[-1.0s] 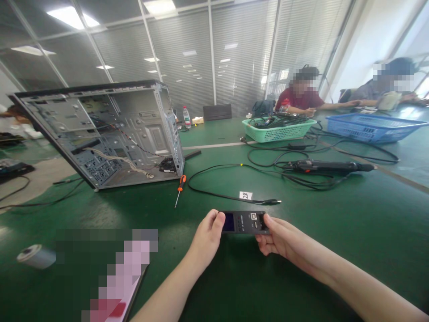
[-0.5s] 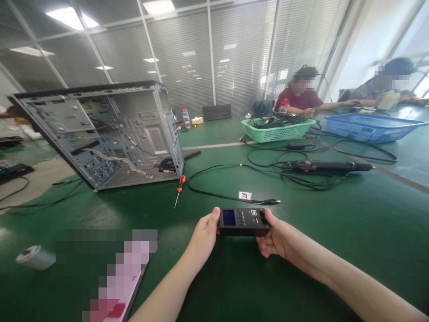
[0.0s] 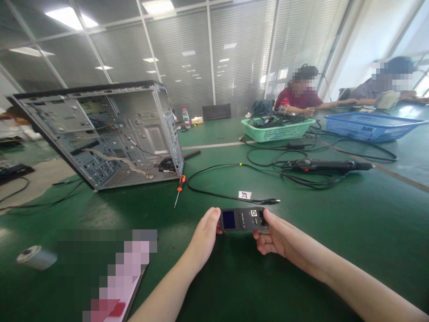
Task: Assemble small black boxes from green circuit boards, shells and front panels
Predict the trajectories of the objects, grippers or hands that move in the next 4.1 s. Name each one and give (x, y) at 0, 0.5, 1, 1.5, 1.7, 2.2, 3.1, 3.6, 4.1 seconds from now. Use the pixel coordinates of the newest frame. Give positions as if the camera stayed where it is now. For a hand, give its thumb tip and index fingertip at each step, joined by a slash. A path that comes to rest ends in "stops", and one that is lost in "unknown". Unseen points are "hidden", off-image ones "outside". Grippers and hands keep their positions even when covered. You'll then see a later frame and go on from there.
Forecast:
black plastic box shell: (244, 220) (242, 223) (244, 228) (240, 231) (235, 230) (230, 231) (249, 229) (249, 229) (248, 225)
left hand: (218, 206)/(225, 221) (234, 230)/(226, 209) (238, 240)/(232, 211) (239, 240)/(232, 220) (240, 240)/(233, 221) (242, 243)/(234, 226) (245, 244)/(235, 223) (243, 244)/(235, 222) (236, 236)/(237, 217)
right hand: (261, 209)/(251, 223) (258, 225)/(254, 212) (264, 236)/(256, 210) (245, 231)/(239, 215) (235, 231)/(231, 216) (233, 228)/(232, 221) unknown

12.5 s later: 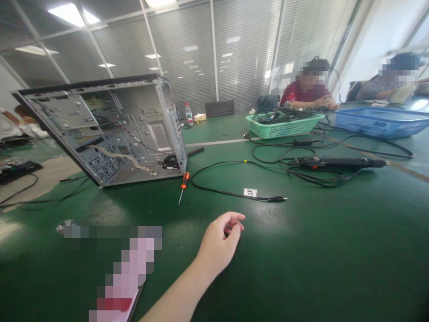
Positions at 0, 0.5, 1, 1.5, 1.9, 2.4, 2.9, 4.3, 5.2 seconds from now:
black plastic box shell: hidden (314, 236) (259, 227) (256, 223) (258, 221) (266, 229) (256, 224) (258, 224) (254, 230)
green circuit board with display: hidden (314, 231) (258, 223) (255, 222) (256, 213) (253, 219) (249, 224) hidden (254, 223)
left hand: (238, 226)/(246, 220) (249, 237)/(247, 209) (250, 241)/(241, 215) (245, 234)/(239, 213) (246, 231)/(236, 210) (256, 241)/(243, 226) (236, 213)/(236, 230) (246, 227)/(236, 215) (246, 240)/(243, 218)

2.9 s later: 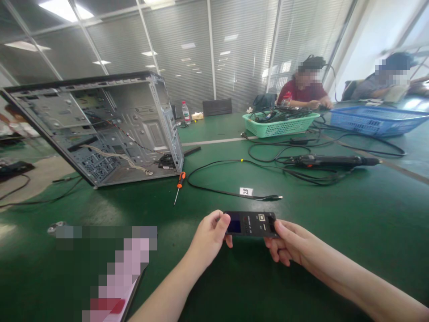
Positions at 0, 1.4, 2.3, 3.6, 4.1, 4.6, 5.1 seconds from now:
black plastic box shell: (250, 224) (252, 223) (249, 229) (250, 225) (249, 225) (247, 220) (240, 219)
left hand: (229, 213)/(231, 229) (240, 226)/(230, 214) (240, 240)/(237, 217) (240, 239)/(237, 217) (239, 239)/(235, 216) (240, 234)/(234, 214) (217, 204)/(223, 224)
right hand: (269, 220)/(265, 238) (269, 226)/(263, 212) (258, 223)/(251, 206) unknown

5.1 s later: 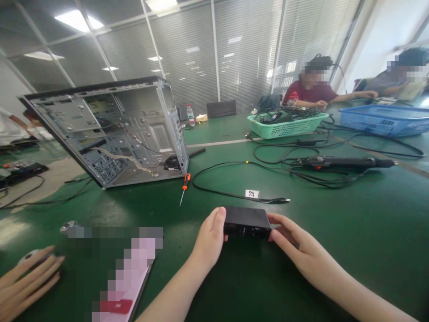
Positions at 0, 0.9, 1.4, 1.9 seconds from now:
black plastic box shell: (247, 222) (258, 223) (257, 227) (255, 226)
left hand: (223, 206)/(229, 227) (228, 208)/(235, 234) (229, 208)/(242, 225) (230, 209)/(240, 221)
right hand: (270, 229)/(264, 219) (282, 217)/(277, 241) (280, 217)/(278, 240) (279, 222)/(271, 229)

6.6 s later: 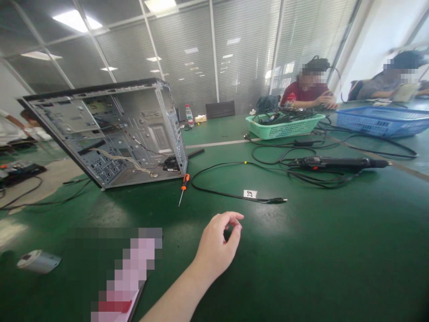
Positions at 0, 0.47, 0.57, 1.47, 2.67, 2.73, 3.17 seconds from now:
black plastic box shell: hidden hidden (322, 240) (248, 220) (250, 219) (251, 219) (252, 222)
green circuit board with display: hidden hidden (322, 232) (246, 215) (245, 223) stops
left hand: (237, 226)/(244, 220) (241, 232)/(246, 216) (245, 237)/(245, 209) (241, 229)/(232, 205) (231, 210)/(236, 216) (232, 211)/(236, 219) (226, 209)/(233, 230)

